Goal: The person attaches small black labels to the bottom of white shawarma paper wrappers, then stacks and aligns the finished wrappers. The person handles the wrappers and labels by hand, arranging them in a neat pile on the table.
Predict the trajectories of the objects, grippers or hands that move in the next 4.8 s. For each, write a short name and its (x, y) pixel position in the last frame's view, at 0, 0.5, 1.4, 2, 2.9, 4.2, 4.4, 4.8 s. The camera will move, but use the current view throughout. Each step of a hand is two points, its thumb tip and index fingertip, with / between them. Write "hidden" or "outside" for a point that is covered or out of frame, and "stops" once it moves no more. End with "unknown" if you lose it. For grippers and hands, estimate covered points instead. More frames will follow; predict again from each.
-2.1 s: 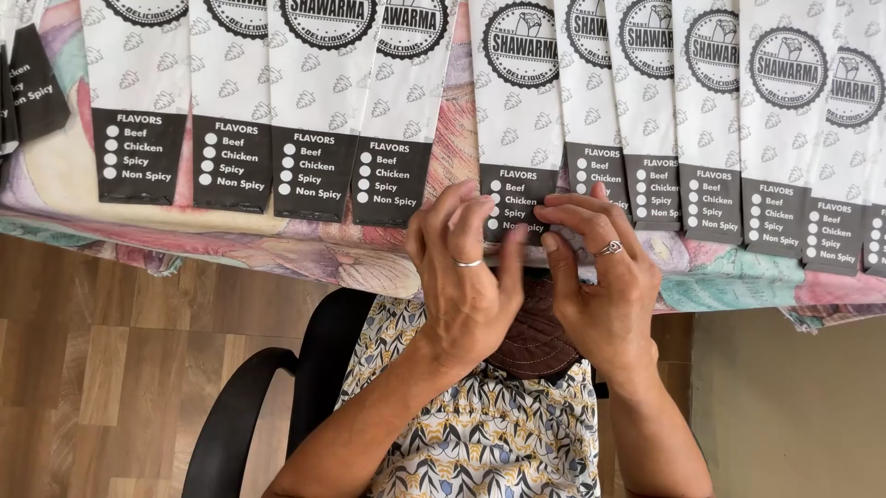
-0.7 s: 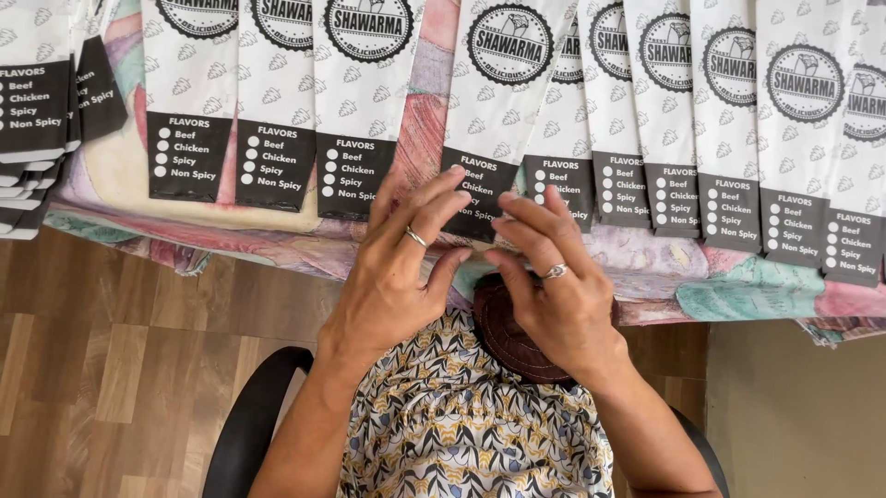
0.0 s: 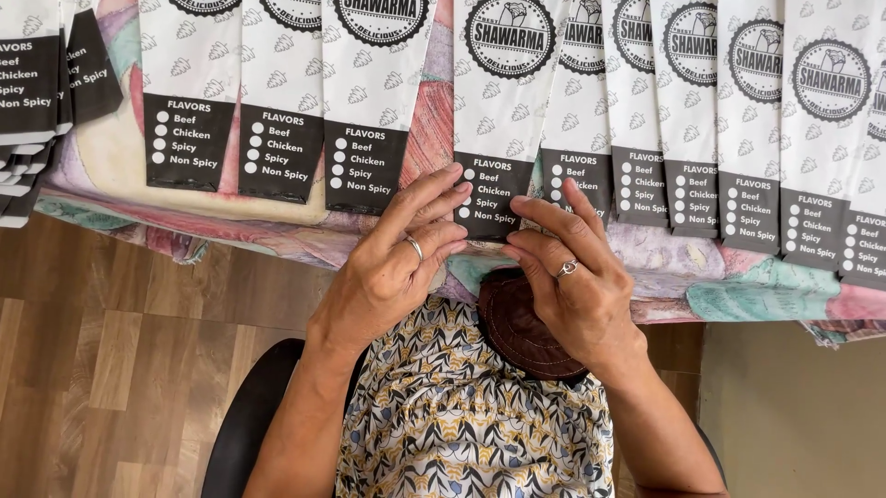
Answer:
white shawarma wrapper with black end: (507, 58) (508, 62) (503, 62) (504, 62) (504, 63) (576, 59) stops
white shawarma wrapper with black end: (375, 33) (375, 33) (375, 33) (375, 33) (375, 33) (438, 51) stops
left hand: (463, 240)/(453, 241) (467, 220)/(457, 229) (452, 209)/(459, 202) (457, 210)/(450, 191) (454, 210)/(456, 191) (402, 229)/(398, 189) (401, 236)/(401, 218) (397, 226)/(396, 218)
right hand: (510, 246)/(512, 238) (516, 227)/(516, 236) (511, 216)/(523, 200) (507, 219)/(522, 199) (529, 214)/(523, 203) (436, 240)/(446, 214) (438, 241)/(445, 227) (447, 229)/(453, 230)

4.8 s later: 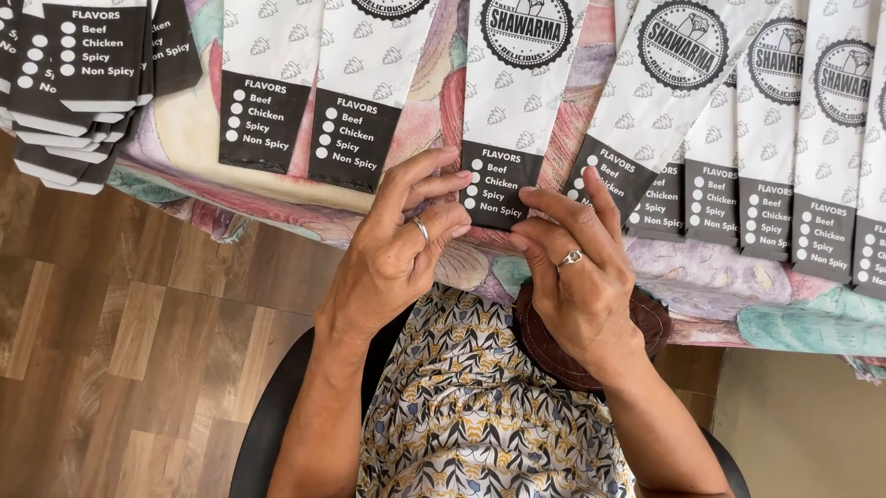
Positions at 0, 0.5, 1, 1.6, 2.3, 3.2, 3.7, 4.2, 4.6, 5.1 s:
white shawarma wrapper with black end: (522, 50) (521, 50) (521, 48) (528, 52) (529, 54) (531, 51) (530, 55) (531, 56) (545, 59) (566, 56)
white shawarma wrapper with black end: (381, 14) (381, 14) (381, 14) (381, 14) (381, 14) (381, 14) (381, 14) (381, 14) (419, 21) (483, 32)
left hand: (463, 223)/(466, 215) (460, 208)/(447, 208) (462, 201)/(445, 186) (461, 201)/(454, 181) (437, 195)/(448, 179) (451, 193)/(434, 177) (463, 195)/(433, 173) (425, 195)/(442, 182) (482, 193)/(447, 148) (415, 225)/(434, 171)
right hand: (516, 231)/(521, 232) (513, 221)/(526, 222) (518, 221)/(525, 209) (527, 222)/(524, 213) (518, 214)/(523, 204) (519, 221)/(527, 204) (521, 217)/(526, 204) (526, 217)/(523, 198) (528, 229)/(530, 200) (459, 230)/(463, 201)

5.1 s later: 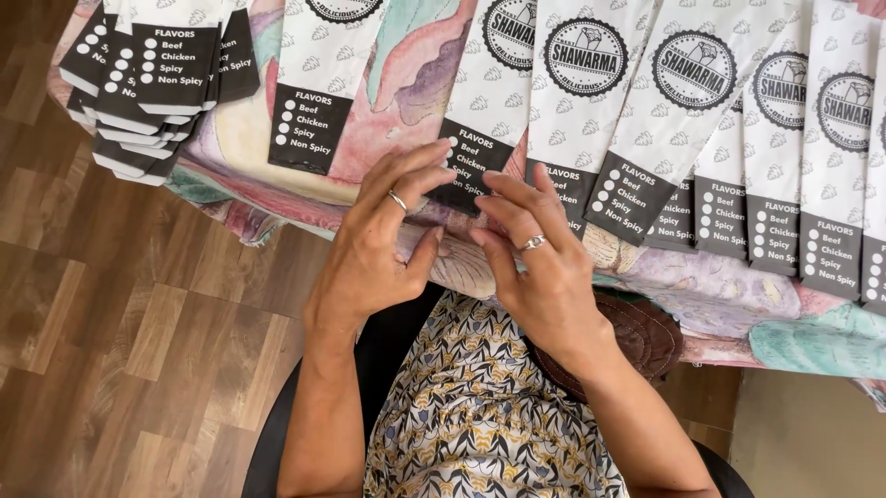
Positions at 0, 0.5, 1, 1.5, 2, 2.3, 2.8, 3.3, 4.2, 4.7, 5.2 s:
white shawarma wrapper with black end: (335, 17) (335, 17) (335, 17) (335, 17) (335, 17) (335, 17) (335, 17) (335, 17) (410, 42) stops
left hand: (434, 223)/(455, 173) (437, 212)/(436, 211) (442, 197)/(432, 205) (432, 207)/(433, 178) (444, 194)/(411, 175) (443, 195)/(417, 181) (446, 185)/(409, 177) (430, 187)/(402, 170) (472, 232)/(413, 134) (364, 195)/(366, 171) (362, 186)/(367, 189)
right hand: (474, 229)/(479, 202) (478, 229)/(485, 222) (486, 211)/(490, 218) (466, 206)/(483, 183) (493, 214)/(489, 194) (458, 203)/(482, 187) (496, 212)/(485, 191) (459, 210)/(485, 187) (497, 213)/(482, 183) (403, 211)/(409, 190) (411, 202)/(413, 196)

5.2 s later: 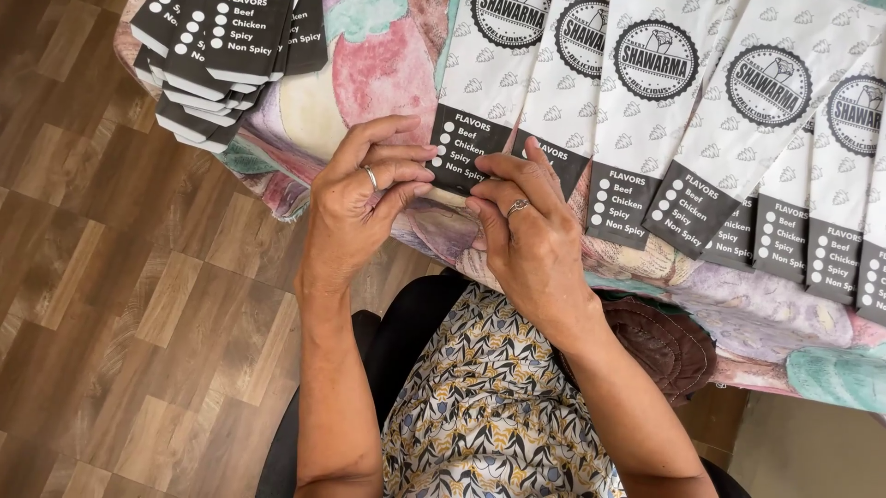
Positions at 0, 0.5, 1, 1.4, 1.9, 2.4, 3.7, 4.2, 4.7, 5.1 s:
white shawarma wrapper with black end: (756, 105) (756, 105) (756, 105) (756, 105) (756, 105) (756, 105) (756, 105) (756, 105) (727, 84) hidden
white shawarma wrapper with black end: (649, 82) (649, 82) (649, 82) (649, 82) (649, 82) (649, 82) (649, 82) (630, 98) hidden hidden
white shawarma wrapper with black end: (577, 61) (577, 61) (577, 61) (577, 61) (577, 61) (577, 61) (577, 61) (552, 58) hidden hidden
white shawarma wrapper with black end: (504, 33) (500, 38) (497, 42) (493, 44) (499, 40) (502, 37) (566, 25) outside hidden hidden
bunch of shawarma wrappers: hidden hidden hidden hidden hidden hidden hidden outside (757, 154) (731, 176)
left hand: (425, 174)/(431, 177) (430, 161)/(419, 172) (414, 182)/(423, 142) (471, 175)/(414, 136) (417, 164)/(387, 137) (429, 162)/(380, 131) (512, 106)/(475, 26) (643, 132)/(580, 31) (729, 116)/(653, 41) (785, 193)/(703, 148)
right hand: (473, 195)/(475, 189) (478, 180)/(478, 188) (461, 181)/(476, 165) (476, 187)/(481, 173) (460, 184)/(479, 170) (484, 194)/(486, 174) (698, 219)/(757, 161) outside outside (835, 195)/outside

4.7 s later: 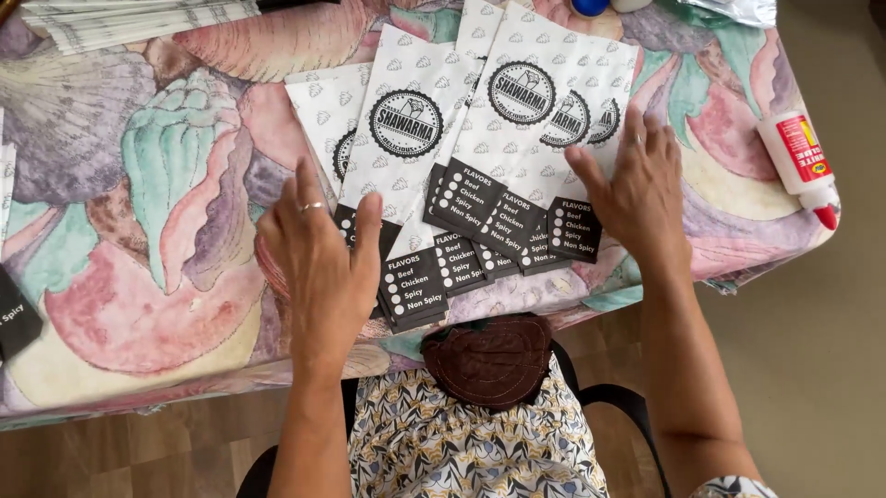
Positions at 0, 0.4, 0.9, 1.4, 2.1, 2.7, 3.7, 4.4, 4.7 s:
bunch of shawarma wrappers: (471, 166) (460, 194) (451, 201) (451, 201) (451, 201) (451, 201) (452, 200) (420, 214) (424, 197)
round brown cloth pad: (487, 360) (487, 360) (487, 360) (499, 377) (502, 377) (494, 371) stops
left hand: (378, 199)/(303, 160) (439, 241)/(400, 208) (391, 246)/(355, 207) (491, 399)/(480, 374) (488, 373)/(480, 376) (483, 388)/(480, 391) (432, 280)/(406, 239) (439, 349)/(419, 281) (428, 322)/(412, 267)
right hand: (574, 151)/(635, 105) (503, 198)/(524, 110) (518, 170)/(549, 109) (511, 377)/(512, 339) (529, 356)/(542, 369) (509, 387)/(521, 386) (465, 212)/(491, 118) (435, 227)/(492, 150) (424, 232)/(474, 200)

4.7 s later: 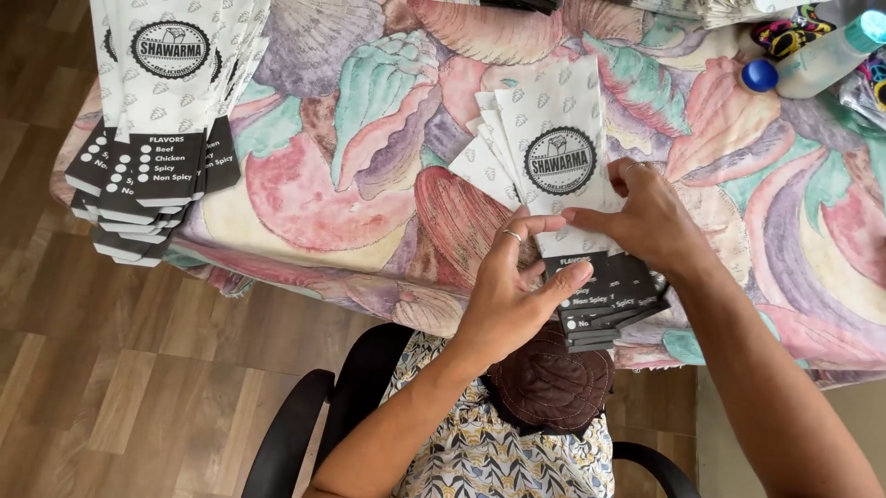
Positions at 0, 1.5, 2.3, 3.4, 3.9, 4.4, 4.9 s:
bunch of shawarma wrappers: (561, 191) (524, 156) (529, 186) (544, 210) stops
left hand: (587, 269)/(568, 228) (540, 190)/(494, 153) (477, 210)/(434, 146) (516, 241)/(464, 155) (514, 246)/(468, 167) (505, 223)/(478, 178) (501, 243)/(486, 178)
right hand: (564, 214)/(617, 201) (720, 176)/(724, 164) (654, 216)/(720, 172) (745, 230)/(806, 201) (668, 236)/(706, 217) (702, 226)/(755, 202) (697, 229)/(718, 219)

